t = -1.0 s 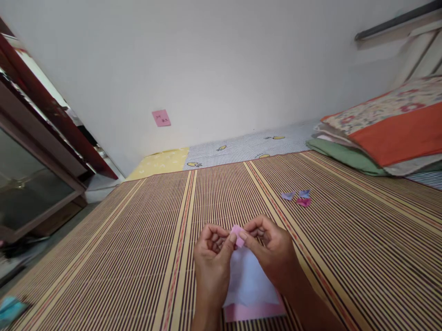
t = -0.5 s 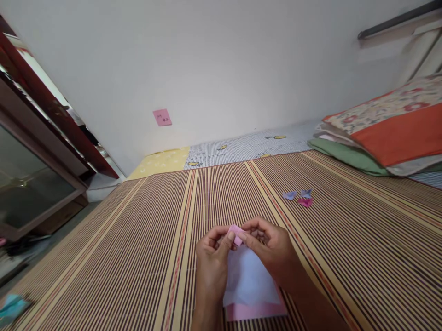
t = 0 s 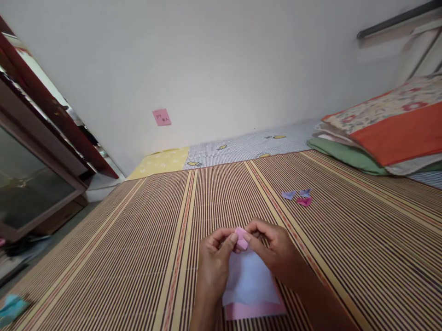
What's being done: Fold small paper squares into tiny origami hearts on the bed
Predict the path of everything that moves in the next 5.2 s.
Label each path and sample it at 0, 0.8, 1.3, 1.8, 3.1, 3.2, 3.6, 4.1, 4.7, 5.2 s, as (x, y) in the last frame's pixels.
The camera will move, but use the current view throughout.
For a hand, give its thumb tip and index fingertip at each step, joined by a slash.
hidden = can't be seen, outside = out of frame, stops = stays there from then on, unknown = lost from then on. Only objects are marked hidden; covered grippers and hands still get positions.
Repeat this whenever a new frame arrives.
small pink origami paper: (241, 238) (244, 240) (242, 233) (244, 235) (238, 240) (238, 241) (246, 246) (248, 244) (234, 235) (234, 234)
left hand: (239, 232)/(244, 235) (241, 234)/(246, 237) (238, 232)/(241, 237) (242, 232)/(243, 239) (236, 234)/(237, 243) (235, 233)/(237, 243) (250, 238)/(257, 249) (246, 235)/(249, 246) (236, 231)/(237, 237) (235, 229)/(234, 232)
right hand: (243, 233)/(246, 244) (245, 232)/(249, 243) (246, 230)/(249, 243) (244, 231)/(247, 247) (244, 238)/(253, 255) (246, 236)/(248, 247) (250, 237)/(250, 243) (247, 233)/(249, 241) (247, 240)/(238, 238) (243, 236)/(236, 237)

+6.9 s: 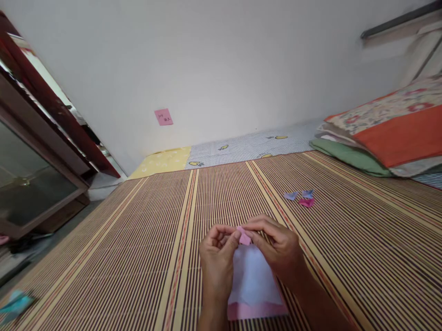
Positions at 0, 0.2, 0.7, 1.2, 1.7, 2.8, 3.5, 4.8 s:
small pink origami paper: (244, 236) (243, 240) (237, 244) (240, 241) (243, 243) (245, 233) (248, 226) (246, 227)
left hand: (241, 229)/(237, 234) (240, 231)/(236, 230) (235, 232)/(232, 237) (240, 232)/(237, 237) (243, 232)/(242, 240) (248, 232)/(244, 230) (249, 230)/(245, 234) (247, 226)/(249, 234)
right hand: (248, 231)/(242, 232) (246, 232)/(240, 234) (246, 245)/(235, 244) (243, 242)/(242, 248) (246, 244)/(245, 250) (250, 233)/(252, 241) (252, 227)/(255, 234) (250, 226)/(255, 231)

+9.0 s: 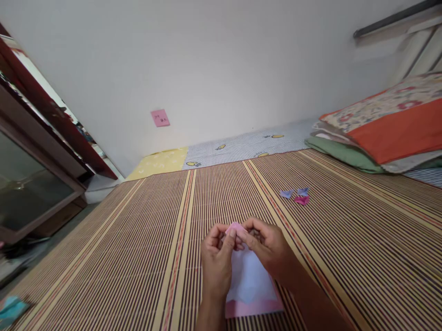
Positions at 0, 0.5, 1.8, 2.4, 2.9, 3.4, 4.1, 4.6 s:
left hand: (235, 227)/(237, 235) (235, 227)/(238, 233) (234, 229)/(233, 226) (234, 228)/(232, 229) (237, 230)/(236, 234) (231, 227)/(232, 231) (225, 226)/(226, 229) (229, 230)/(230, 233)
right hand: (238, 230)/(240, 242) (239, 228)/(241, 241) (243, 230)/(241, 229) (243, 227)/(242, 231) (244, 230)/(244, 238) (247, 229)/(246, 236) (254, 226)/(249, 222) (253, 226)/(249, 229)

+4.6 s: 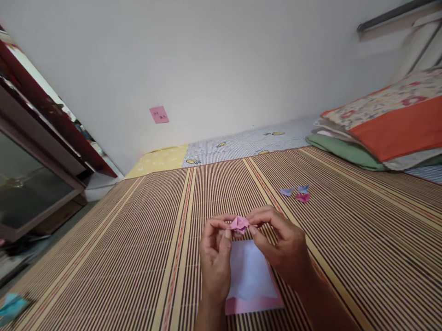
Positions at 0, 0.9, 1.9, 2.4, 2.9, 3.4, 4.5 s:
small pink origami paper: (240, 224) (244, 227) (242, 229) (242, 230) (243, 230) (246, 232) (239, 231)
left hand: (229, 228)/(230, 231) (242, 234)/(235, 233) (240, 226)/(238, 229) (239, 231)/(244, 235) (241, 233)/(247, 234) (243, 236)/(251, 235) (237, 236)/(241, 234)
right hand: (253, 224)/(249, 228) (254, 228)/(252, 230) (251, 228)/(248, 234) (253, 230)/(248, 237) (254, 230)/(249, 238) (255, 230)/(250, 234) (254, 230)/(248, 234)

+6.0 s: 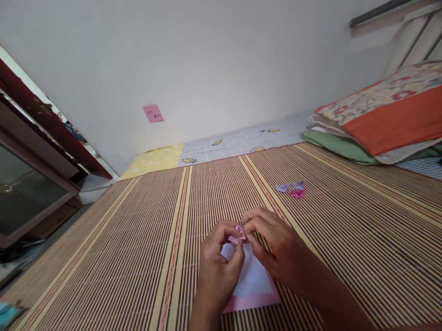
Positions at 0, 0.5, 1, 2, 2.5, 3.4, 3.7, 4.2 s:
left hand: (240, 238)/(244, 240) (239, 240)/(243, 241) (240, 243)/(246, 242) (244, 234)/(248, 239) (241, 234)/(243, 234) (231, 230)/(241, 232) (235, 229)/(243, 229) (233, 227)/(237, 227)
right hand: (251, 231)/(246, 242) (255, 231)/(247, 234) (254, 232)/(251, 241) (258, 229)/(255, 237) (254, 232)/(244, 236) (250, 229)/(246, 238) (252, 227)/(249, 236) (255, 229)/(246, 227)

